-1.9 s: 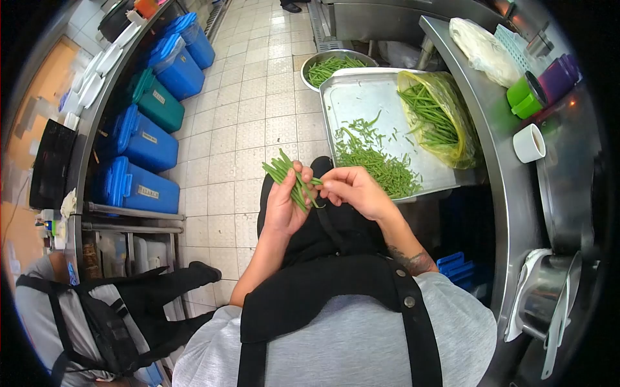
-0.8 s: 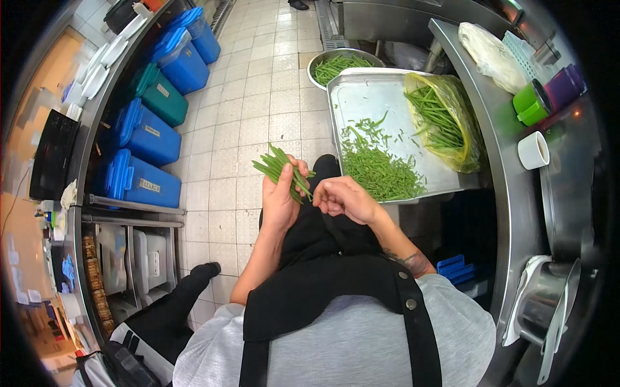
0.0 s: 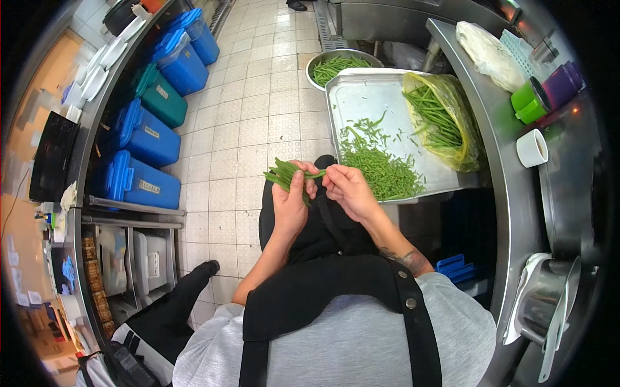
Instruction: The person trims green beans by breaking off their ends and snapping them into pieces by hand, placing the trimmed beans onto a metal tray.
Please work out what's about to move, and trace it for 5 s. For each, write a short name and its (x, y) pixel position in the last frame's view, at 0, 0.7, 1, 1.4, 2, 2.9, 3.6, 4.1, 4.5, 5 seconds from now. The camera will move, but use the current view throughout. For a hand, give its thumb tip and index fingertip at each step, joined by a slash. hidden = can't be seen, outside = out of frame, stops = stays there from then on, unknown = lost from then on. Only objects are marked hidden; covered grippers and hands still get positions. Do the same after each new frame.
bunch of green beans: (289, 178) (282, 179) (289, 178) (276, 182) (296, 205) (295, 202) (295, 202) (295, 201) (295, 203) (293, 198)
left hand: (299, 171)/(306, 168) (290, 171)/(297, 169) (298, 174)/(304, 172) (275, 170)/(283, 172) (304, 201)/(305, 206) (303, 197)/(305, 198) stops
right hand: (329, 168)/(326, 183) (325, 180)/(319, 181) (327, 184)/(323, 186) (327, 185)/(321, 193) (335, 214)/(338, 208) (370, 191)/(368, 189) (363, 207)/(362, 213) (331, 167)/(330, 177) (389, 146)/(376, 130) (441, 114)/(444, 108)

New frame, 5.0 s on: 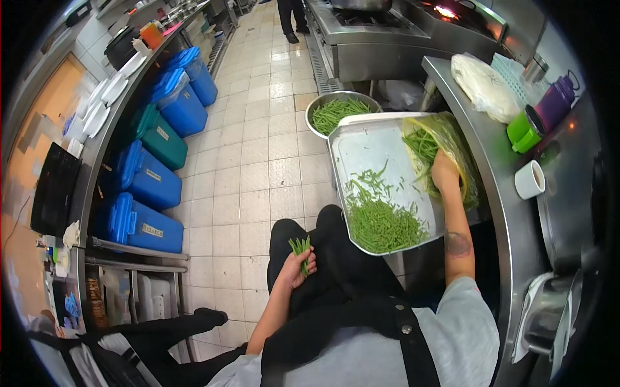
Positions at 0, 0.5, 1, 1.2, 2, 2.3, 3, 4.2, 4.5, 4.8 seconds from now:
bunch of green beans: (301, 253) (299, 153) hidden hidden hidden hidden hidden hidden hidden hidden
bunch of green beans: hidden hidden hidden hidden (454, 144) (392, 161) (367, 185) (322, 254) (306, 249) (293, 242)
left hand: (309, 250)/(312, 250) (307, 152)/(306, 154) (304, 147)/(293, 144) (312, 199)/(310, 196) (302, 214)/(303, 213) (310, 211)/(306, 197) (348, 157)/(362, 160) (332, 246)/(346, 241) (317, 242)/(321, 241) (306, 240)/(304, 241)
right hand: (440, 157)/(443, 150) (436, 155)/(442, 152) (437, 158)/(443, 157) (437, 161)/(444, 162) (452, 148)/(458, 148) (389, 172)/(397, 169) (400, 200)/(388, 191) (346, 218)/(328, 202) (324, 235)/(319, 228) (319, 233)/(314, 227)

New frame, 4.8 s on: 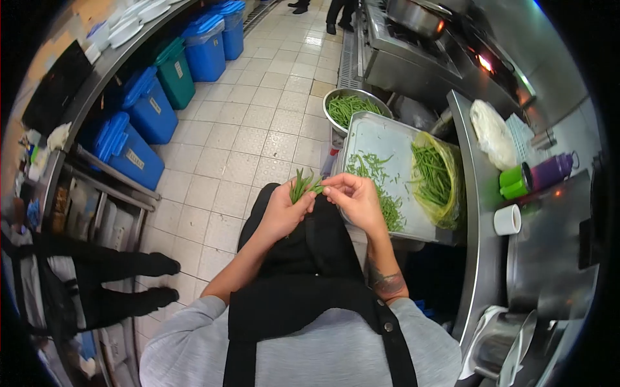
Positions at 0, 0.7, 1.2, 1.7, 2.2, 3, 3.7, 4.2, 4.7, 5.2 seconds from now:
bunch of green beans: (301, 192) (293, 199) (302, 206) (304, 210) (318, 204) (307, 201) (315, 216) (310, 217) (306, 221) (319, 225)
left hand: (314, 193)/(311, 194) (309, 198)/(308, 202) (314, 204)/(320, 207) (313, 201)/(318, 208) (326, 199)/(328, 206) (316, 206)/(314, 204) (329, 219)/(333, 227) (322, 225)/(325, 231) (320, 226)/(321, 237) (331, 227)/(338, 240)
right hand: (327, 191)/(324, 184) (325, 194)/(321, 196) (380, 188)/(384, 172) (337, 195)/(339, 191) (347, 184)/(344, 188) (331, 217)/(333, 214) (366, 190)/(359, 200) (333, 203)/(329, 204) (329, 223)/(330, 223) (356, 196)/(349, 199)

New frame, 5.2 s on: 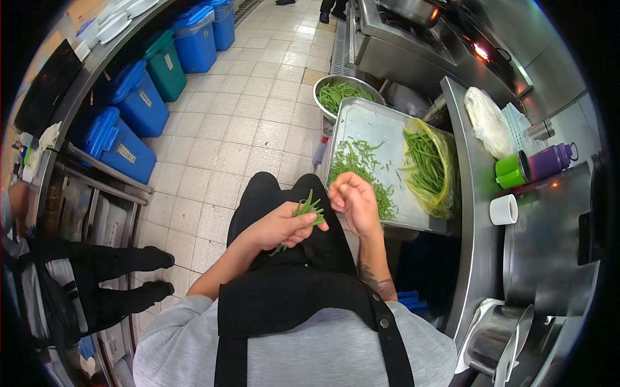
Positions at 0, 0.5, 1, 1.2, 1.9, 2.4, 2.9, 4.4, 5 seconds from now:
bunch of green beans: (303, 214) (293, 212) (284, 200) (287, 205) (285, 227) (296, 216) (282, 215) hidden (288, 208)
left hand: (316, 215)/(323, 229) (306, 217)/(304, 229) (296, 197)/(304, 210) (299, 208)/(301, 221) (287, 232)/(276, 232) (298, 221)/(286, 223) (286, 218)/(278, 218) (278, 220)/(273, 219) (294, 212)/(289, 212)
right hand: (342, 183)/(335, 186) (311, 213)/(311, 210) (309, 180)/(304, 185) (326, 174)/(319, 178) (293, 223)/(292, 221) (304, 194)/(302, 198) (295, 213)/(296, 211) (286, 218)/(288, 216) (326, 198)/(321, 201)

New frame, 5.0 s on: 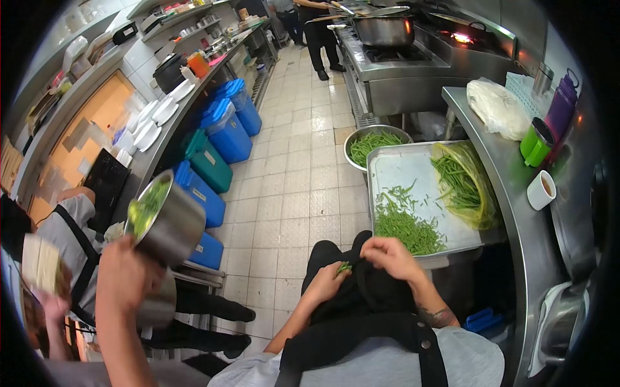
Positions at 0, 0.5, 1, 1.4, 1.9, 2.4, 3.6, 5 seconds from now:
bunch of green beans: (343, 268) (338, 254) (348, 246) (341, 247) (333, 249) (323, 249) (316, 255) (321, 258)
left hand: (348, 271)/(344, 272) (339, 241)/(341, 236) (348, 235)/(347, 226) (342, 236)/(338, 229) (330, 235)/(327, 230) (325, 238)/(323, 235) (320, 246)/(317, 245) (321, 250)/(318, 245)
right hand: (366, 253)/(363, 256) (397, 230)/(397, 222) (377, 246)/(372, 246) (372, 248)/(371, 249) (369, 240)/(366, 242) (346, 248)/(345, 247) (341, 263)/(339, 270) (337, 264)/(336, 265)

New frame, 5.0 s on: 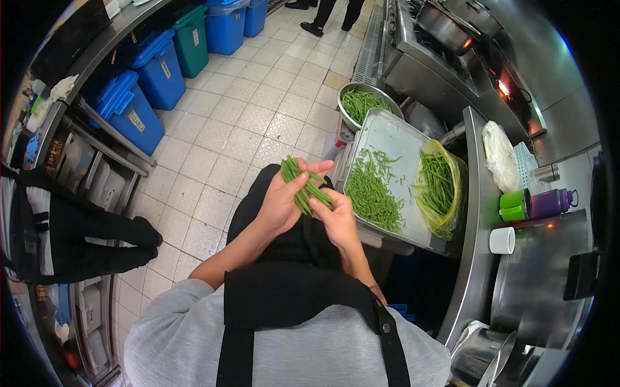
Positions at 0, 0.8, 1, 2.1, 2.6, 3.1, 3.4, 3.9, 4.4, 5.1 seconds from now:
bunch of green beans: (302, 185) (304, 184) (310, 189) (317, 194) (309, 190) (311, 192) (302, 183) (309, 190) (301, 182) (318, 181)
left hand: (307, 175)/(306, 169) (304, 169)/(307, 165) (314, 178)/(317, 172) (317, 178)/(324, 173) (310, 175)/(313, 171) (311, 176)/(317, 171) (304, 170)/(308, 166) (309, 175)/(314, 171) (302, 167)/(306, 161) (314, 166)/(321, 161)
right hand: (311, 199)/(308, 199) (314, 203)/(309, 198) (311, 204)/(307, 201) (320, 208)/(316, 205) (317, 210)/(314, 204) (322, 214)/(316, 210) (328, 211)/(322, 206) (334, 213)/(330, 216) (314, 203)/(305, 212) (333, 201)/(328, 204)

